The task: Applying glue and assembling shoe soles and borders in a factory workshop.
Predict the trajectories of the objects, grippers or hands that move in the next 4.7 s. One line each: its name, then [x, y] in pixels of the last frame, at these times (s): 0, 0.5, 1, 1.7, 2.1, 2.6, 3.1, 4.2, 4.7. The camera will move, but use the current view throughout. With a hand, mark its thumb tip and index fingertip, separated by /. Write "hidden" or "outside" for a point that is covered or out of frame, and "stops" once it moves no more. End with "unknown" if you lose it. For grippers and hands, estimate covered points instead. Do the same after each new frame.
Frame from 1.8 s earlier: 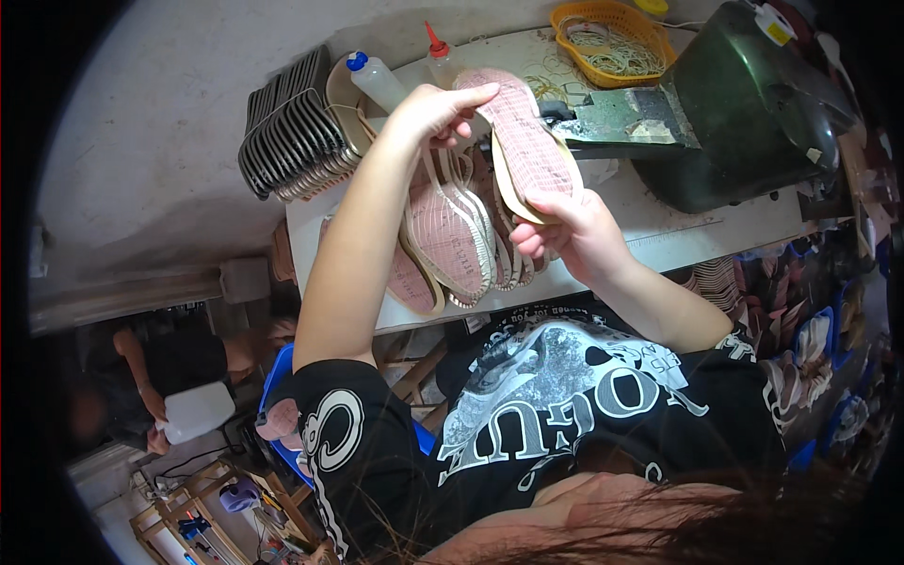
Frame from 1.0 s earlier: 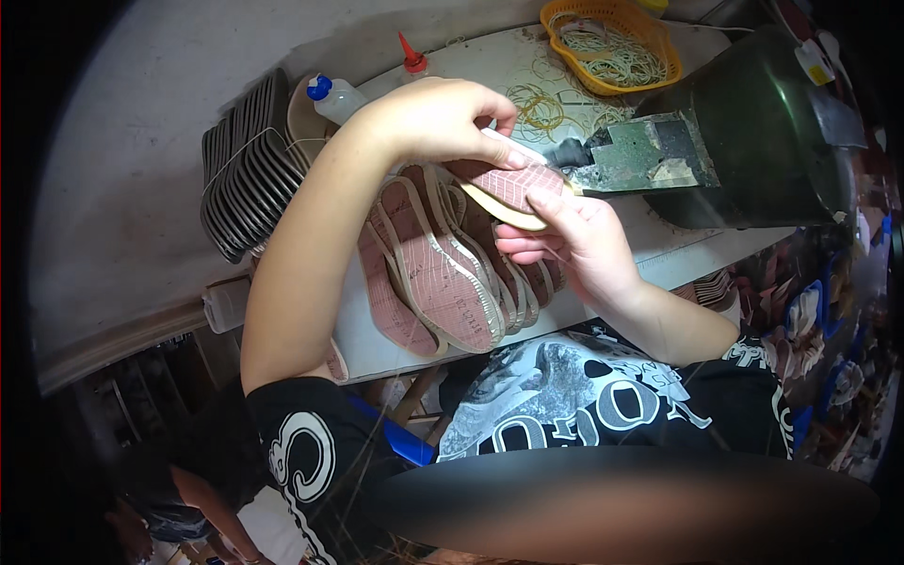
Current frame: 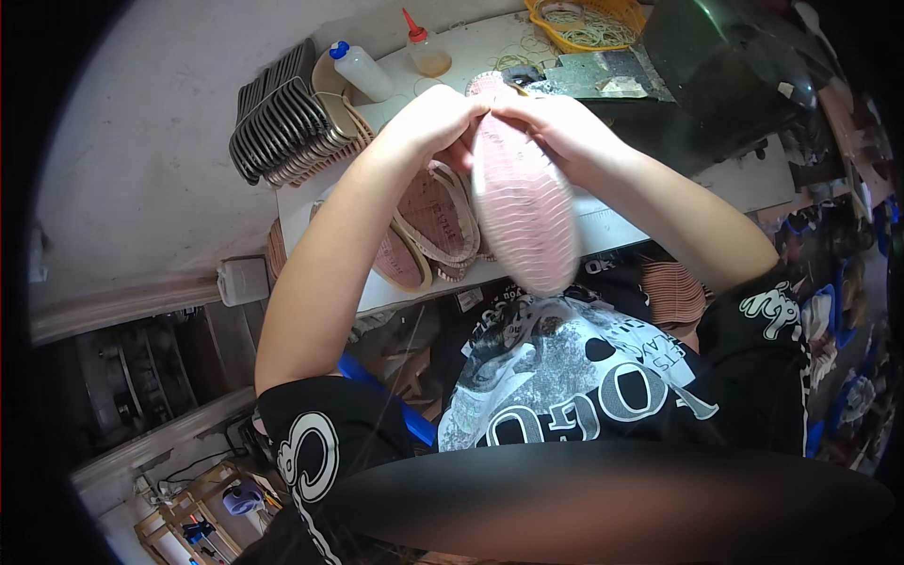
pink insole with gold border: [518, 191] [524, 135] [442, 174] [425, 203] stops
pink insole with gold border: [400, 258] [400, 258] [400, 258] [338, 238] [482, 202] [490, 157] [484, 132] [467, 115] [461, 115]
left hand: [490, 103]/[484, 129] [482, 66]/[460, 100] [336, 173]/[359, 190] [337, 262]/[321, 238] [475, 191]/[471, 161] [511, 148]/[480, 123] [475, 82]/[460, 86] [479, 112]/[485, 81] [478, 101]/[453, 99]
right hand: [498, 108]/[490, 123] [551, 142]/[533, 151] [452, 194]/[450, 199] [492, 246]/[485, 224] [525, 206]/[490, 212] [518, 188]/[520, 192] [520, 189]/[508, 194] [497, 126]/[475, 141] [503, 108]/[476, 125]

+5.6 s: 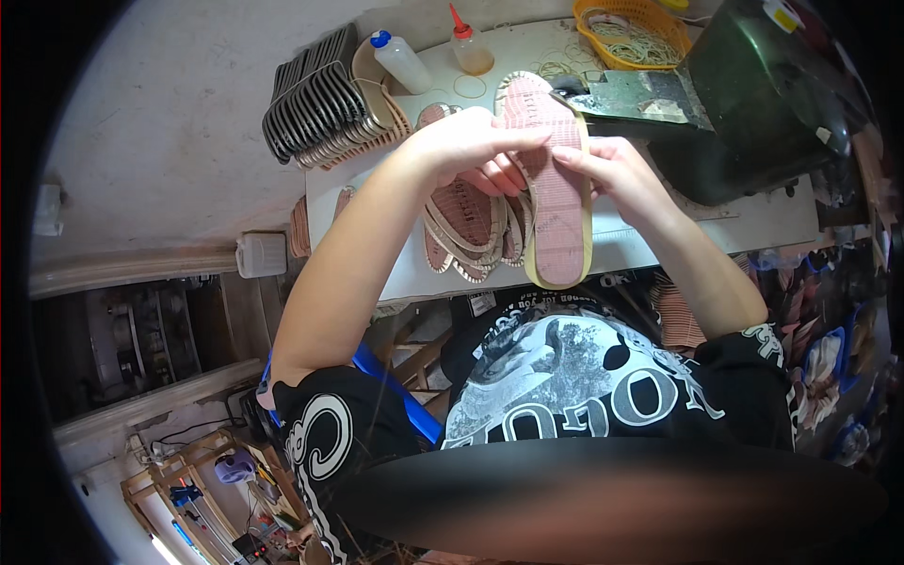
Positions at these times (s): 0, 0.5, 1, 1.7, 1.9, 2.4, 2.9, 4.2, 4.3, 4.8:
pink insole with gold border: [551, 177] [551, 148] [540, 114] [526, 119] [510, 122] [507, 195] [563, 160] [514, 180] [501, 202] [528, 185]
left hand: [549, 142]/[524, 165] [529, 111]/[515, 134] [511, 74]/[473, 84] [519, 105]/[498, 96] [517, 109]/[496, 103] [534, 126]/[514, 146] [547, 97]/[522, 126] [526, 171]/[536, 169] [492, 179]/[506, 168] [531, 167]/[539, 162]
right hand: [559, 150]/[555, 172] [567, 233]/[557, 240] [553, 155]/[532, 169] [545, 122]/[518, 139] [552, 118]/[524, 132] [550, 114]/[538, 132] [596, 183]/[580, 196] [563, 191]/[571, 182] [595, 130]/[607, 124] [568, 178]/[577, 169]

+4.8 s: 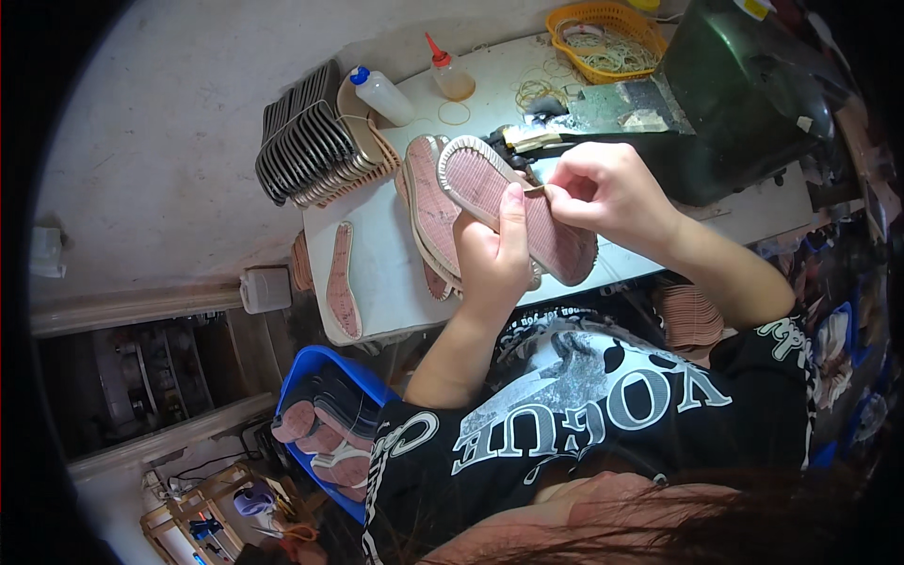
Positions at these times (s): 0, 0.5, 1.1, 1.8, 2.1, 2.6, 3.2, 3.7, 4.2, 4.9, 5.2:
pink insole with gold border: [518, 212] [542, 202] [464, 252] [459, 283] [436, 264] [424, 235] hidden hidden hidden hidden hidden
pink insole with gold border: [340, 280] [340, 280] [340, 280] [340, 280] [340, 280] [353, 263] [411, 281] [489, 301] [500, 331] stops
left hand: [519, 195]/[527, 188] [513, 129]/[484, 140] [403, 202]/[453, 184] [374, 284]/[372, 264] [355, 255]/[348, 240] [351, 268]/[337, 271] [403, 315]/[387, 295] [490, 321]/[476, 308] [461, 319]/[534, 303] [538, 343]/[485, 273] [533, 347]/[482, 280]
right hand: [557, 202]/[564, 191] [577, 222]/[553, 227] [514, 305]/[526, 307] [506, 281]/[526, 327] [488, 265]/[473, 299] [444, 243]/[447, 209] [448, 271]/[441, 268] [518, 314]/[508, 286] [526, 296]/[517, 283] [524, 323]/[521, 315] [521, 326]/[520, 319]

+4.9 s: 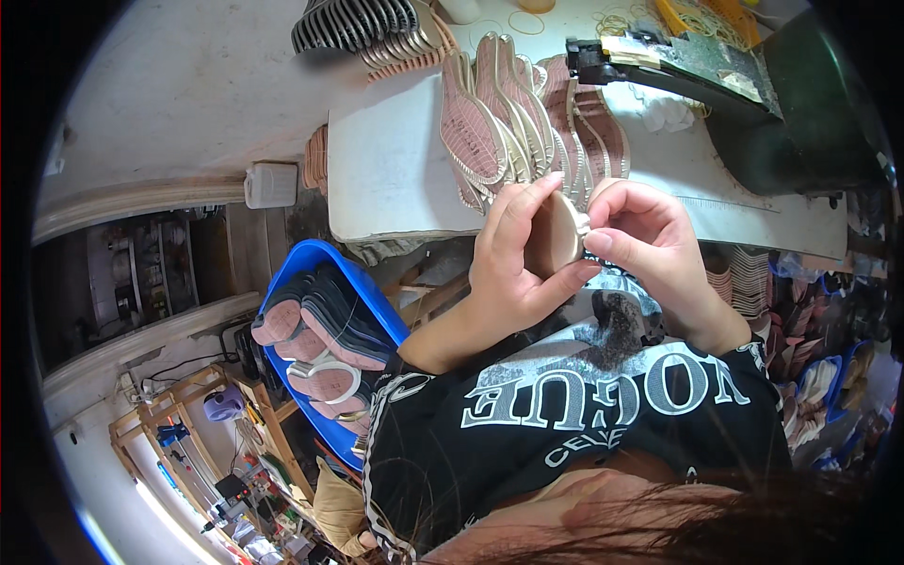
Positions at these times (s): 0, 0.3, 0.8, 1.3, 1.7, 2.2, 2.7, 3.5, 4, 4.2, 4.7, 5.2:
pink insole with gold border: [557, 236] [554, 240] [554, 240] [560, 241] [588, 276] [581, 265] [593, 272] [593, 235] [571, 227] [561, 224] [470, 141] hidden
stack of pink and gold insoles: [527, 124] [527, 124] [527, 124] [527, 124] [527, 124] [527, 124] [527, 124] [527, 124] [527, 124] [527, 124] [517, 124] [450, 167]
left hand: [595, 272]/[552, 175] [590, 274]/[546, 182] [583, 271]/[546, 184] [557, 257]/[570, 211] [574, 270]/[600, 257] [556, 220]/[602, 246] [572, 235]/[622, 263] [591, 245]/[580, 234] [559, 234]/[539, 215] [550, 228]/[531, 213] [431, 79]/[445, 88] [421, 155]/[441, 144]
right hand: [595, 240]/[590, 231] [591, 243]/[588, 235] [574, 248]/[574, 244] [592, 247]/[611, 225] [596, 263]/[593, 246] [597, 229]/[603, 213] [617, 249]/[618, 231] [630, 194]/[628, 186] [617, 208]/[624, 217] [599, 195]/[612, 198] [515, 136]/[553, 88] [454, 190]/[464, 149]

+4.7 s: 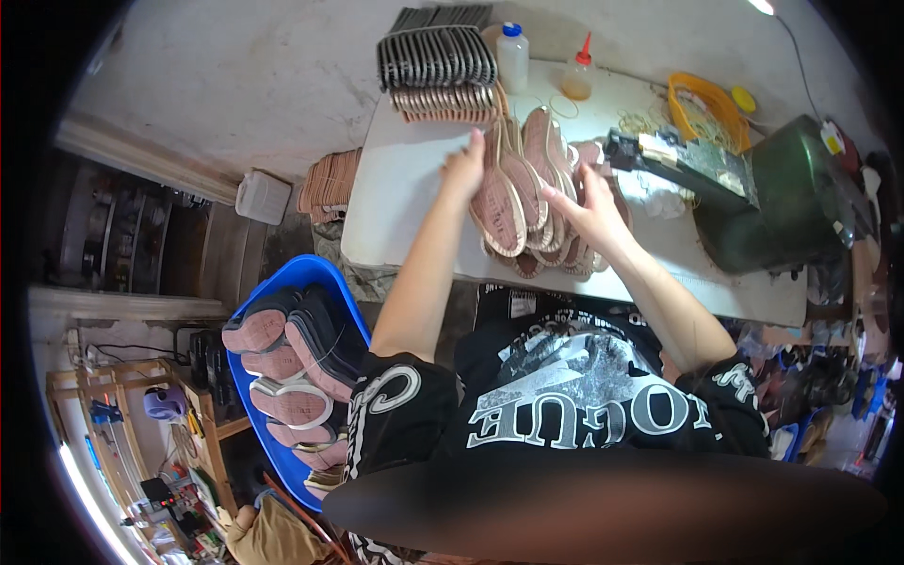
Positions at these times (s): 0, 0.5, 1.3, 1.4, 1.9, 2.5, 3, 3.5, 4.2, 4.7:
stack of pink and gold insoles: [547, 191] [489, 213] [448, 222] [454, 223] [467, 219] [469, 225] [481, 214] stops
left hand: [481, 133]/[482, 146] [460, 197]/[472, 194] [424, 223]/[430, 199] [411, 222]/[429, 199] [412, 221]/[407, 192] [482, 204]/[432, 173] [474, 205]/[440, 169] [469, 206]/[437, 172] [475, 204]/[441, 170] [478, 203]/[438, 176]
right hand: [549, 199]/[581, 167] [487, 233]/[498, 201] [455, 271]/[473, 207] [477, 257]/[492, 202] [465, 265]/[501, 197] [536, 234]/[540, 217] [533, 198]/[548, 163] [510, 232]/[523, 195] [501, 223]/[525, 198] [495, 249]/[542, 189]

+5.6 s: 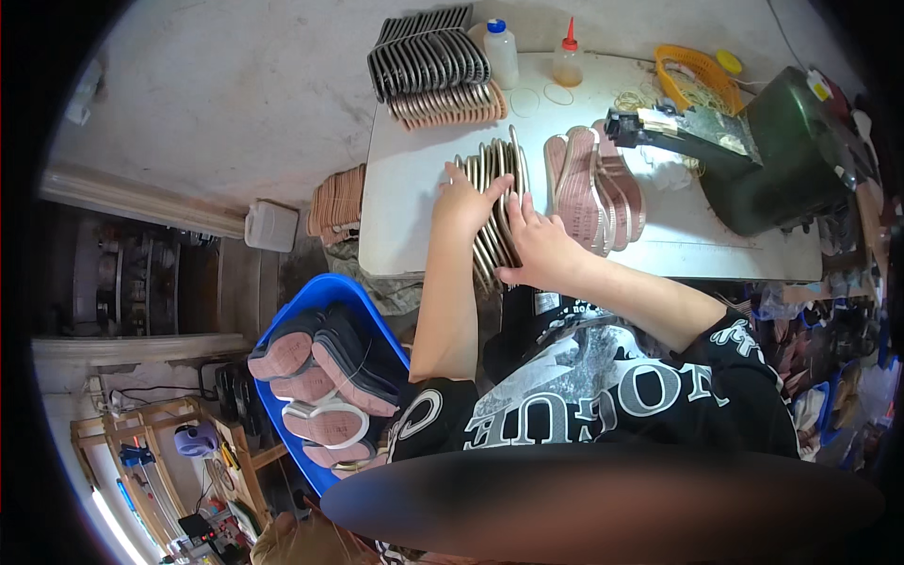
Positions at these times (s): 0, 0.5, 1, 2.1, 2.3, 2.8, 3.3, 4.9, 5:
stack of pink and gold insoles: [494, 209] [504, 216] [533, 211] [505, 222] [507, 221] [489, 214] [500, 208] [587, 283] [585, 284]
left hand: [505, 185]/[438, 170] [524, 178]/[445, 163] [531, 184]/[456, 158] [450, 202]/[431, 199] [452, 216]/[447, 207] [457, 248]/[410, 195] [457, 191]/[427, 208] [578, 275]/[567, 232] [576, 276]/[565, 232]
right hand: [503, 272]/[518, 199] [517, 263]/[523, 212] [588, 214]/[602, 187] [538, 191]/[548, 192] [534, 206]/[527, 196] [545, 232]/[556, 152] [530, 193]/[569, 222] [556, 175]/[552, 154] [544, 169]/[542, 146]

